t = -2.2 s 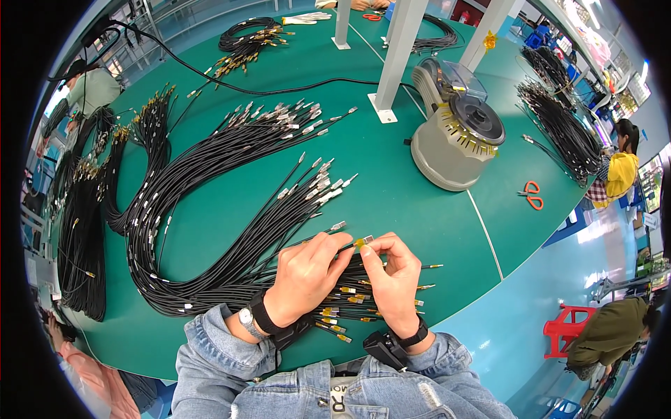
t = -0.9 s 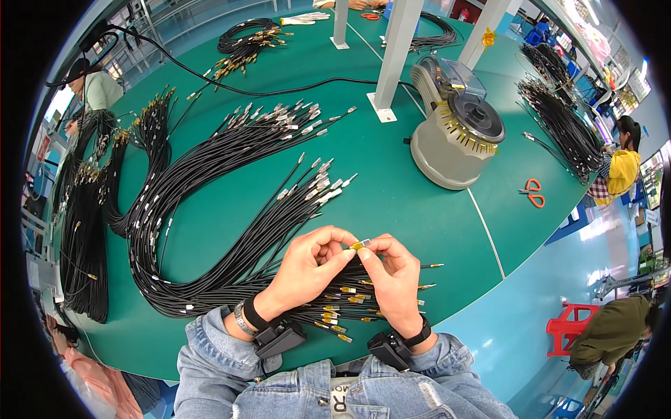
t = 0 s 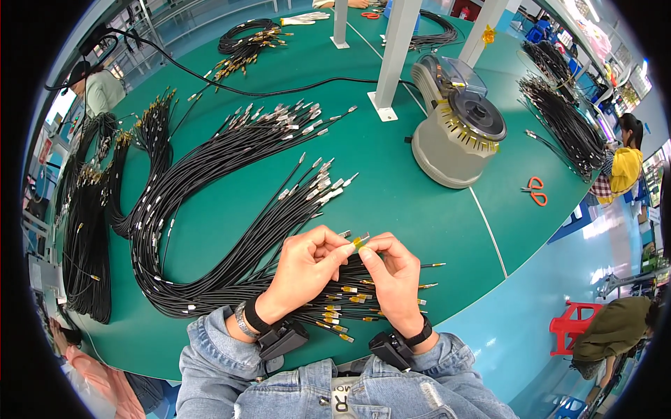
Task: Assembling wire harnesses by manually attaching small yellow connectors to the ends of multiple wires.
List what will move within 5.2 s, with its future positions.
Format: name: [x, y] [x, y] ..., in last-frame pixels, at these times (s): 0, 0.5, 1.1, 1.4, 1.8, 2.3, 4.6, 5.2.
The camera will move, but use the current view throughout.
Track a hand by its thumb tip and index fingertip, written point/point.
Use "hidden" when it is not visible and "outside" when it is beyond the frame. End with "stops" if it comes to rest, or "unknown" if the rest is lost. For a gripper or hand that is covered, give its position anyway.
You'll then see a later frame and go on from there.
black cable with metal terminal: [347, 246] [347, 251] [345, 263] [342, 284] hidden hidden hidden hidden
black cable with metal terminal: [342, 236] [342, 236] [342, 236] [342, 236] [334, 231] [332, 233] [335, 248] [329, 249]
small yellow tape piece: [358, 243] [357, 248] [352, 261] [347, 283] hidden hidden hidden hidden
small yellow tape piece: hidden hidden hidden hidden hidden [498, 149] [346, 242] [344, 244]
left hand: [348, 249]/[346, 248] [348, 247]/[347, 256] [348, 258]/[347, 278] [343, 280]/[339, 295] [332, 237]/[329, 231] [330, 236]/[324, 232] [332, 251]/[335, 241] [336, 253]/[337, 241]
right hand: [363, 254]/[362, 252] [360, 253]/[360, 251] [356, 261]/[355, 256] [359, 271]/[351, 268] [462, 206]/[452, 204] [506, 148]/[499, 149] [347, 250]/[347, 248] [345, 253]/[346, 250]

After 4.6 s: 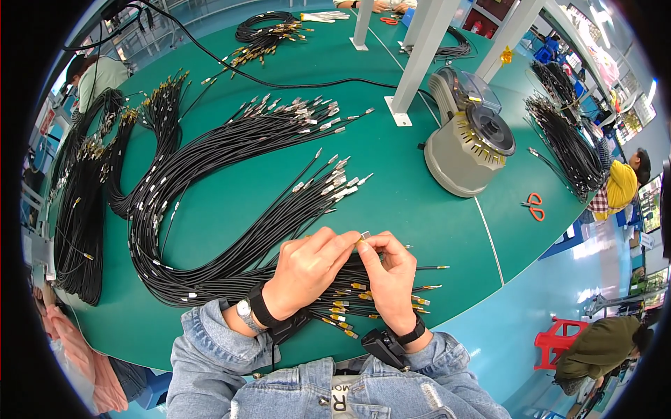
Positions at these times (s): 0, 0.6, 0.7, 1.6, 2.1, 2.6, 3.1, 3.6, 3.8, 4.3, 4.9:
black cable with metal terminal: [352, 243] [345, 244] [345, 244] [345, 238] [346, 239] [348, 244] [349, 247] [346, 259] [347, 258] hidden hidden
small yellow tape piece: [361, 239] [357, 241] [357, 242] [353, 236] [355, 238] [355, 241] [356, 244] [352, 257] [354, 253] hidden hidden
small yellow tape piece: hidden hidden hidden hidden hidden hidden hidden hidden hidden [506, 161] [523, 159]
left hand: [346, 247]/[351, 236] [349, 249]/[351, 237] [350, 249]/[352, 238] [345, 244]/[342, 242] [347, 245]/[343, 244] [346, 245]/[344, 249] [345, 245]/[345, 254] [344, 255]/[345, 271] [344, 255]/[343, 270] [330, 240]/[332, 233] [312, 229]/[309, 224]
right hand: [360, 247]/[360, 245] [359, 249]/[359, 247] [359, 249]/[358, 246] [359, 249]/[358, 247] [359, 249]/[359, 247] [358, 247]/[357, 247] [359, 250]/[359, 250] [356, 257]/[352, 250] [364, 255]/[355, 247] [513, 164]/[507, 164] [526, 166]/[520, 168]

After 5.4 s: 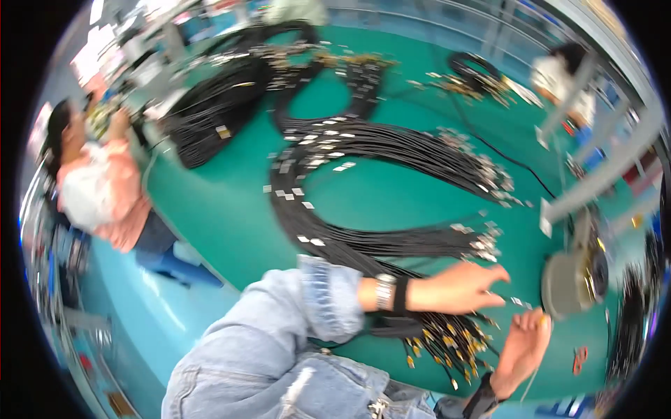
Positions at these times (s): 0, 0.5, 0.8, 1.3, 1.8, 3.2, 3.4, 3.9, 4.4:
black cable with metal terminal: [505, 300] [508, 311] [501, 318] [506, 332] [500, 329] [501, 332] [502, 334] stops
small yellow tape piece: [543, 323] [560, 323] [554, 317] [552, 319] [552, 317] [549, 320] stops
left hand: [497, 300]/[501, 279] [493, 312]/[489, 305] [489, 318]/[485, 311] [503, 330]/[497, 325] [495, 335]/[491, 327] [496, 336]/[491, 330] [498, 337]/[493, 330] stops
right hand: [548, 321]/[539, 331] [565, 322]/[556, 322] [560, 317]/[551, 317] [557, 317]/[545, 327] [557, 317]/[547, 325] [554, 320]/[546, 325] [553, 320]/[544, 326] [555, 322]/[547, 330] [555, 322]/[546, 331]

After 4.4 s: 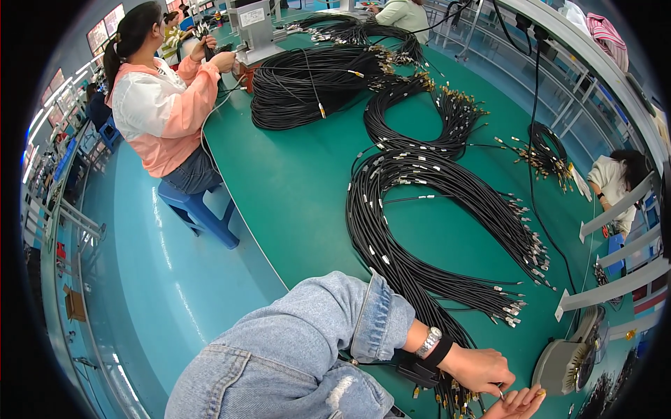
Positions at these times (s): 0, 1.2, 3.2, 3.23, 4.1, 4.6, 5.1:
black cable with metal terminal: [500, 394] [496, 392] [501, 378] [501, 378] [496, 375] stops
small yellow tape piece: [541, 392] [538, 393] [515, 390] [516, 391] [498, 381] stops
left hand: [494, 395]/[493, 388] [491, 395]/[496, 389] [492, 379]/[502, 375] [491, 383]/[501, 379] [486, 372]/[497, 375] stops
right hand: [546, 392]/[536, 398] [539, 397]/[529, 403] [518, 395]/[512, 394] [518, 395]/[512, 394] [495, 386]/[494, 386] stops

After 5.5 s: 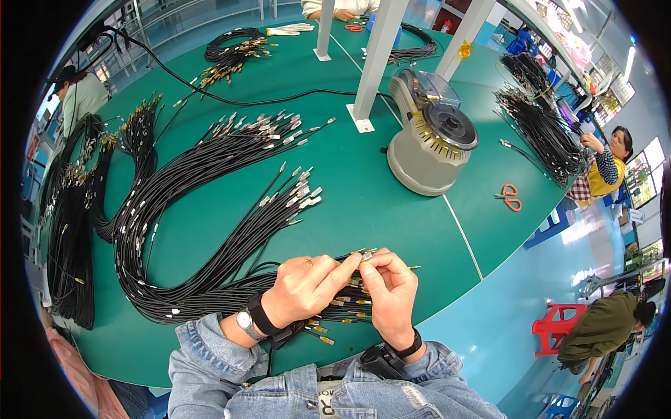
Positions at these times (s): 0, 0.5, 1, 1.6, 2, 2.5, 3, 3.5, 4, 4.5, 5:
black cable with metal terminal: [351, 263] [346, 264] [346, 265] [343, 251] [346, 255] [348, 258] [349, 264] [348, 267] hidden hidden hidden
black cable with metal terminal: hidden hidden hidden hidden hidden hidden hidden hidden hidden [289, 208] [313, 239]
small yellow tape piece: hidden hidden hidden hidden hidden hidden hidden hidden [459, 151] [453, 174] [339, 254]
left hand: [341, 270]/[355, 257] [348, 267]/[353, 254] [353, 271]/[354, 260] [345, 259]/[341, 251] [348, 261]/[342, 256] [346, 262]/[345, 264] [346, 262]/[346, 276] [349, 265]/[350, 276] [287, 221]/[285, 214] [283, 218]/[281, 213] [305, 246]/[304, 238]
right hand: [362, 268]/[364, 267] [362, 269]/[362, 267] [361, 269]/[360, 267] [362, 264]/[363, 247] [359, 265]/[358, 262] [360, 265]/[359, 265] [361, 262]/[360, 259] [384, 243]/[371, 237] [464, 152]/[456, 157] [460, 175]/[457, 185] [342, 264]/[343, 266]

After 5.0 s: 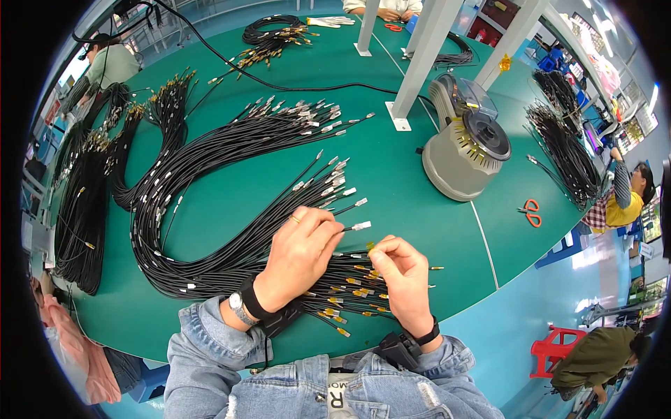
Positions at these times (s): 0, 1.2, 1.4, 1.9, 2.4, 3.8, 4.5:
black cable with metal terminal: [347, 228] [353, 248] [353, 250] [355, 251] [345, 250] [352, 252] [347, 266]
small yellow tape piece: [371, 246] [364, 246] [364, 247] [365, 248] [359, 247] [360, 250] [356, 264]
left hand: [337, 235]/[338, 227] [346, 253]/[347, 248] [347, 254]/[348, 249] [347, 256]/[361, 245] [351, 253]/[355, 238] [348, 251]/[346, 260] [346, 266]/[346, 274]
right hand: [372, 256]/[373, 259] [364, 254]/[366, 257] [365, 255]/[366, 256] [364, 259]/[365, 256] [363, 260]/[362, 252] [362, 256]/[360, 253] [384, 251]/[374, 248]

